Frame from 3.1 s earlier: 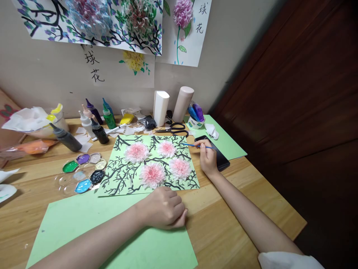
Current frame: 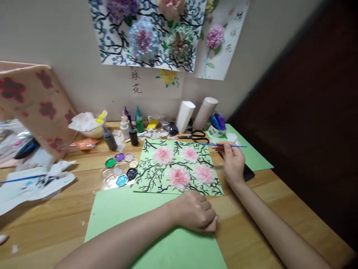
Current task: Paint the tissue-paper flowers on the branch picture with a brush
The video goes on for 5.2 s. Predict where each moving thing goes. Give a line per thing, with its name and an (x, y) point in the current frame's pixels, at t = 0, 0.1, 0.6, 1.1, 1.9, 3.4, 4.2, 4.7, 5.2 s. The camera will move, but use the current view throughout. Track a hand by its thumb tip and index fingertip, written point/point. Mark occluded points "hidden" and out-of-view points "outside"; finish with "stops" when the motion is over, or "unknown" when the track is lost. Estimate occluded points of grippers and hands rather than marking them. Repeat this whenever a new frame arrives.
thin blue paintbrush: (225, 145) (232, 149) (226, 150) (224, 151) (222, 150) (226, 152) (226, 152) (222, 152) (222, 152)
left hand: (216, 217)/(204, 217) (215, 213)/(204, 215) (214, 205)/(205, 213) (215, 206)/(205, 213) stops
right hand: (224, 144)/(216, 144) (236, 148)/(227, 148) (228, 151)/(220, 150) (227, 151)/(218, 150) (226, 151)/(218, 151) (229, 151)/(220, 152) (228, 152)/(219, 152) (225, 152)/(217, 152) (225, 152)/(216, 152)

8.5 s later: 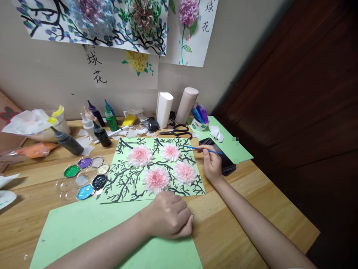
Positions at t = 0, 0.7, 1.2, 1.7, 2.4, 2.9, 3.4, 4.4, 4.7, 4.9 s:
thin blue paintbrush: (204, 149) (206, 147) (168, 156) (88, 181) (127, 142) (138, 138) (137, 139) (130, 147) (128, 146) (124, 150)
left hand: (192, 215)/(181, 222) (191, 222)/(180, 225) (78, 249)/(73, 264) (35, 212)/(38, 232) (43, 211)/(40, 233) (50, 213)/(35, 240) (53, 213)/(38, 239) stops
right hand: (205, 150)/(197, 149) (209, 148)/(202, 146) (171, 156)/(164, 155) (88, 178)/(85, 184) (127, 140)/(124, 145) (137, 138)/(133, 143) (136, 140)/(130, 144) (129, 146)/(125, 150) (127, 146)/(122, 151) (123, 148)/(117, 154)

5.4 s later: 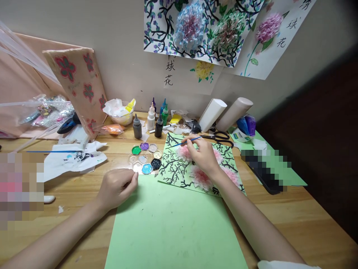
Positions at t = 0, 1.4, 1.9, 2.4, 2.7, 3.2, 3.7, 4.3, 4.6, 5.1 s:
right hand: (188, 141)/(182, 145) (194, 137)/(188, 140) (190, 141)/(185, 143) stops

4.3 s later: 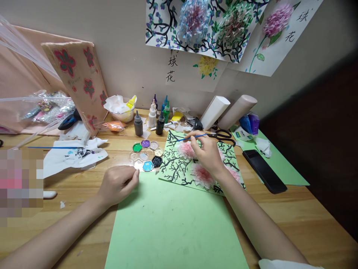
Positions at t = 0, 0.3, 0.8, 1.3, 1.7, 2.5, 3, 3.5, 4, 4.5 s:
thin blue paintbrush: (191, 138) (189, 139) (192, 139) (189, 140) (188, 140) (187, 141) (177, 153) (189, 142) (187, 142) (191, 138)
right hand: (192, 137)/(185, 140) (189, 139)/(183, 142) (192, 138)/(186, 141) (189, 139)/(183, 142) (189, 139)/(183, 143) (187, 140)/(180, 144) (180, 150)/(174, 156) (188, 142)/(184, 144) (188, 142)/(184, 145) (191, 139)/(185, 140)

